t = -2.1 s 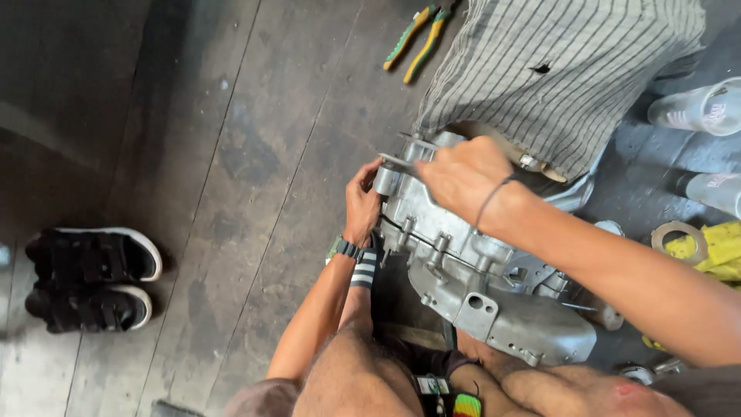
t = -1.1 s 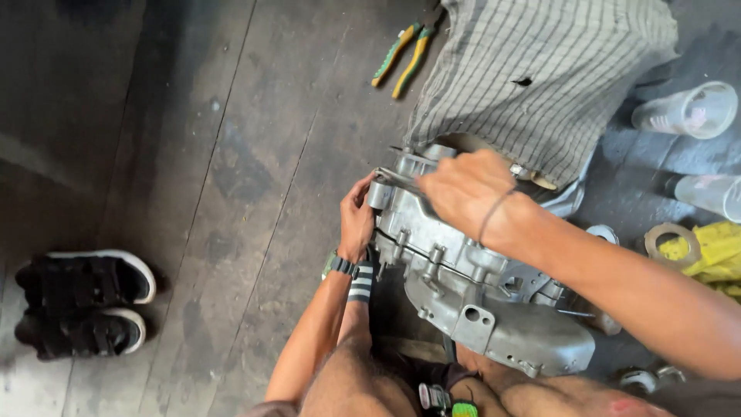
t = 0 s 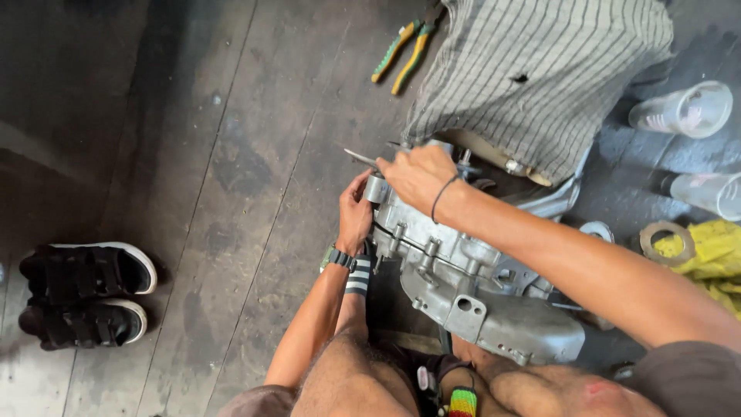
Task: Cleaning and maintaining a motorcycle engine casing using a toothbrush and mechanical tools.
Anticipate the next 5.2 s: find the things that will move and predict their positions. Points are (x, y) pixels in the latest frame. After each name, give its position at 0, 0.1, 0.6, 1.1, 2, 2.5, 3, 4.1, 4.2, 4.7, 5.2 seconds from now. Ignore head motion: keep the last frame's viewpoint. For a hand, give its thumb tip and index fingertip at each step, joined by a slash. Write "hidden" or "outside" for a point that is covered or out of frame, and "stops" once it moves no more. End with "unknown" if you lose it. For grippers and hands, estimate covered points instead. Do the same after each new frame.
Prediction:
wire brush with red handle: (369, 161) (383, 166) (384, 165) (459, 185) (440, 188) (408, 176) (402, 180) (399, 183) (380, 168) (363, 166) (387, 167)
right hand: (406, 169)/(390, 163) (417, 169)/(410, 175) (415, 175)/(417, 184) (503, 203)/(484, 187) (484, 205)/(459, 188) (439, 191)/(426, 184) (438, 186)/(423, 189) (420, 176)/(423, 190) (409, 180)/(408, 186) (397, 176)/(389, 174) (417, 170)/(414, 182)

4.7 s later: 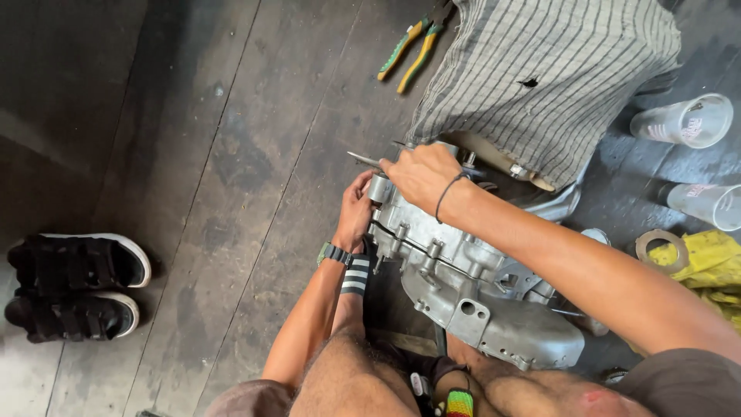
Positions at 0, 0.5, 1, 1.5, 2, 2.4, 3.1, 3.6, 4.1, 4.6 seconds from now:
wire brush with red handle: (373, 162) (398, 164) (412, 172) (458, 188) (445, 187) (417, 184) (418, 194) (403, 172) (434, 183) (414, 183)
right hand: (407, 174)/(398, 171) (428, 168)/(423, 180) (441, 181)/(437, 194) (501, 203)/(480, 198) (493, 190)/(465, 177) (452, 185)/(463, 203) (458, 192)/(462, 200) (450, 186)/(428, 177) (470, 189)/(452, 187) (447, 178)/(456, 186)

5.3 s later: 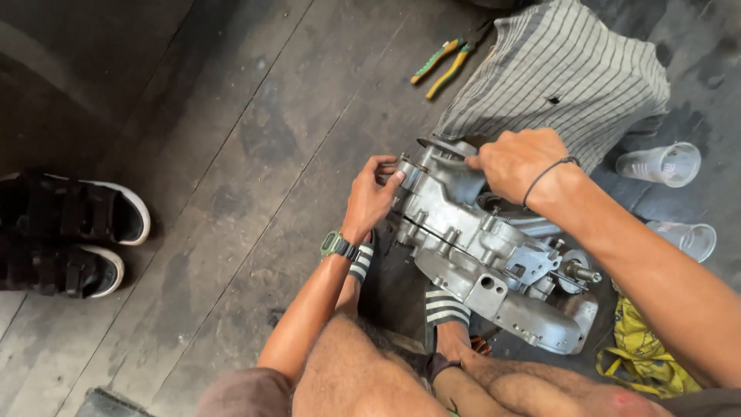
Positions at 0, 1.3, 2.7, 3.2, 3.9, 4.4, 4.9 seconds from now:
wire brush with red handle: (457, 160) (457, 180) (445, 180) (427, 167) (416, 150) hidden hidden
left hand: (401, 178)/(396, 164) (392, 182)/(391, 90) (410, 188)/(391, 195) (411, 186)/(392, 198) (413, 183)/(396, 196) stops
right hand: (490, 169)/(483, 178) (491, 192)/(476, 180) (477, 187)/(458, 183) (461, 181)/(443, 173) (441, 160)/(445, 166) (424, 151)/(427, 149) (411, 138)/(412, 138)

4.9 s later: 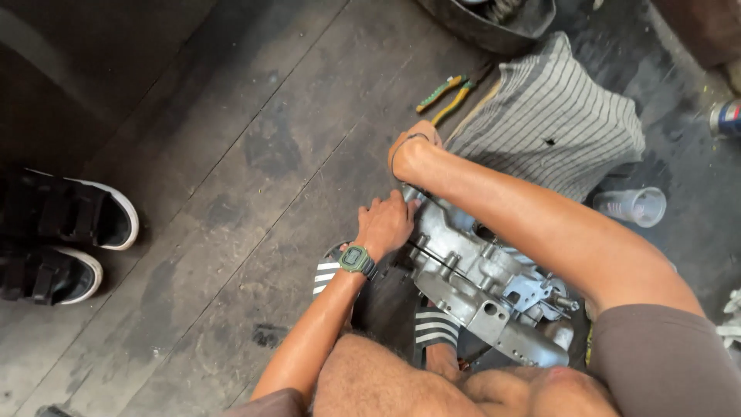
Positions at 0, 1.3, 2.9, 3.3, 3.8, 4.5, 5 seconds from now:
wire brush with red handle: hidden (595, 265) (653, 278) (609, 215) (457, 182) (455, 184) (428, 164)
left hand: (414, 199)/(397, 209) (428, 206)/(413, 186) (380, 175)/(373, 172) (417, 206)/(407, 187) (407, 197)/(396, 190) (405, 189)/(381, 193) (406, 186)/(381, 192)
right hand: (413, 156)/(412, 156) (618, 303)/(610, 272) (676, 302)/(658, 262) (639, 246)/(656, 219) (482, 192)/(482, 180) (441, 188)/(459, 176) (413, 163)/(412, 155)

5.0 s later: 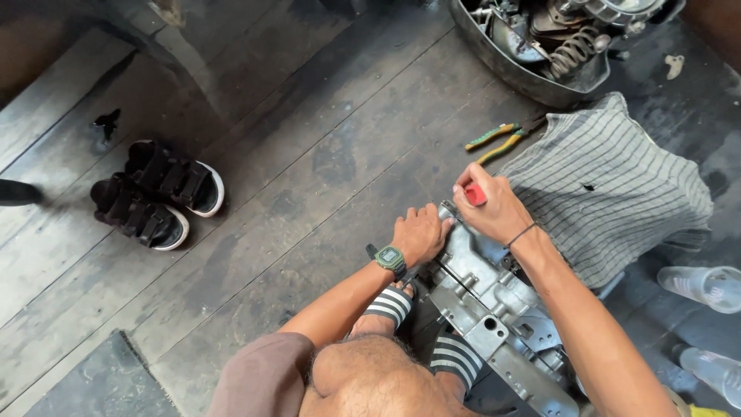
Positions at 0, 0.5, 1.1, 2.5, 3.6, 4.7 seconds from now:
wire brush with red handle: (471, 195) (459, 179) (461, 174) (465, 179) (495, 231) (496, 229)
right hand: (458, 191)/(459, 185) (452, 181)/(449, 174) (449, 185)/(449, 177) (453, 188)/(451, 181) (517, 256)/(513, 228) (515, 246)/(511, 245)

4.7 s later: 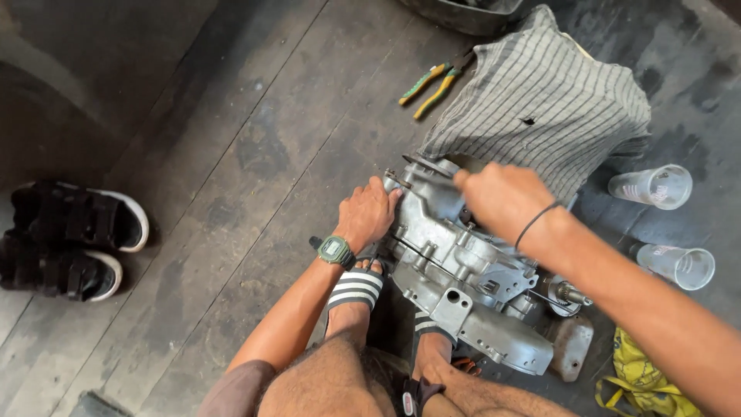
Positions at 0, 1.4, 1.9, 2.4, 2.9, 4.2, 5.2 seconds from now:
wire brush with red handle: (446, 181) (460, 191) (447, 180) (462, 191) (453, 188) (485, 197) (476, 194)
right hand: (470, 195)/(466, 192) (482, 192)/(483, 196) (475, 198)/(456, 184) (487, 207)/(464, 190) (476, 215)/(456, 193) (513, 221)/(490, 198) (504, 219)/(484, 200)

